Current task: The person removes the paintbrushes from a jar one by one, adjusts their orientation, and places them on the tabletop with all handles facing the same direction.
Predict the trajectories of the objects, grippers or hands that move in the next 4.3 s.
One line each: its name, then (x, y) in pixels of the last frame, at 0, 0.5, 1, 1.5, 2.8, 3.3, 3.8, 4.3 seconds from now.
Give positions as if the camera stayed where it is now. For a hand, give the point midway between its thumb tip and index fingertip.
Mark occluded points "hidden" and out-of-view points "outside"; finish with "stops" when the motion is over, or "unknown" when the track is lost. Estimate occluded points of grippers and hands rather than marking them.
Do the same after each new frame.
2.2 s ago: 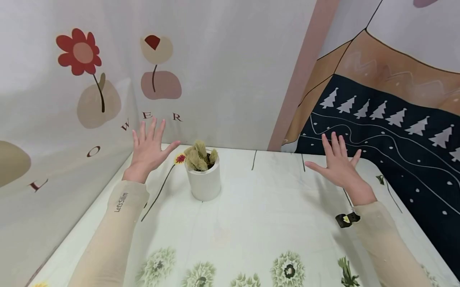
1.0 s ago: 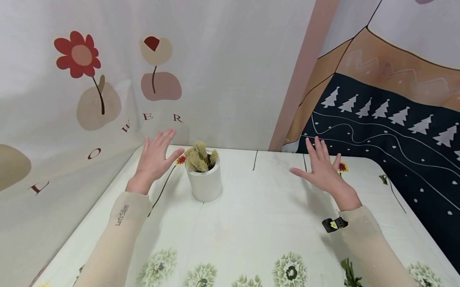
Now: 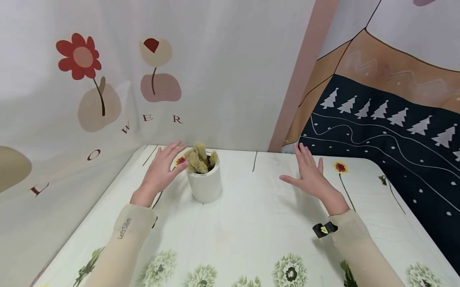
left hand: (181, 154) (187, 161) (189, 165) (190, 164) stops
right hand: (282, 160) (275, 160) (263, 160) (249, 159) (218, 163) (207, 168) (199, 170) (200, 171)

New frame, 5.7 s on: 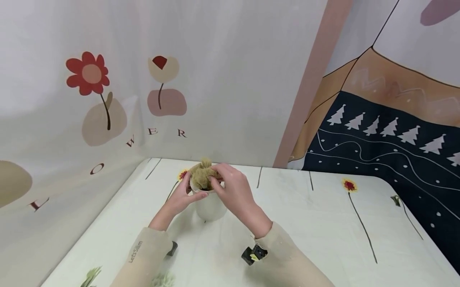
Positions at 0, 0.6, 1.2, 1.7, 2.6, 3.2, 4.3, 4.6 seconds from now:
small orange-handled paintbrush: (212, 173) (215, 171) (223, 161) (233, 157) (245, 160) (246, 167) (249, 182) (250, 187)
right hand: (203, 175) (210, 160) (220, 146) (231, 141) (242, 146) (244, 152) (244, 163) (245, 165)

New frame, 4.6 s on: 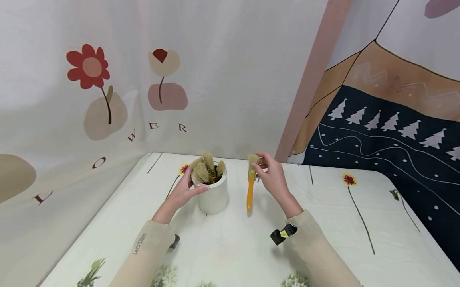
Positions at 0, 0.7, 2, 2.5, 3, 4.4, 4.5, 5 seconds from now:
small orange-handled paintbrush: (252, 182) (251, 188) (250, 194) (249, 197) (249, 198) (253, 206) stops
right hand: (246, 160) (247, 167) (246, 178) (245, 180) (246, 181) (247, 173) (247, 173) (240, 169)

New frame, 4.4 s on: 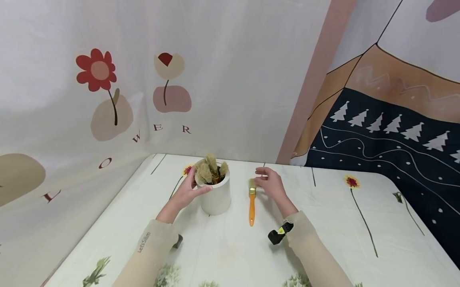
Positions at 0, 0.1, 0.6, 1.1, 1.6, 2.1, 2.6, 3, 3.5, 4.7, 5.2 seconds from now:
small orange-handled paintbrush: hidden hidden hidden hidden (224, 170) (224, 170) (224, 170) (224, 170) (223, 169) (240, 155) (255, 156)
right hand: (249, 174) (249, 174) (243, 170) (236, 169) (229, 167) (222, 168) (219, 168) (216, 170) (217, 167) (245, 141) (262, 140)

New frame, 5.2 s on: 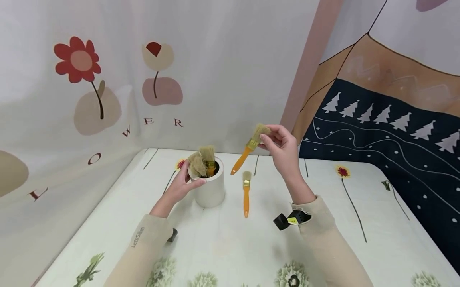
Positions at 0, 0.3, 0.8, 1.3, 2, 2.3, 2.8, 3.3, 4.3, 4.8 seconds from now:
small orange-handled paintbrush: (249, 149) (254, 157) (258, 165) (259, 174) (258, 184) (259, 187) (258, 189) (258, 190) (255, 192) (255, 192)
right hand: (256, 133) (259, 138) (260, 145) (259, 153) (256, 163) (256, 168) (255, 173) (255, 175) (260, 168) (256, 162)

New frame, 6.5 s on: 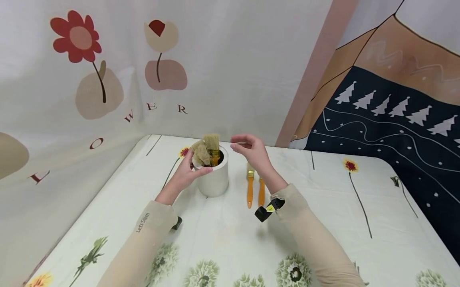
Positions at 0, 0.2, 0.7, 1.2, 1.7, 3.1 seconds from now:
wide orange-handled paintbrush: (213, 150) (213, 150) (213, 150) (211, 148) (211, 150) (241, 133)
right hand: (226, 142) (219, 141) (207, 147) (208, 149) (208, 151) (246, 128)

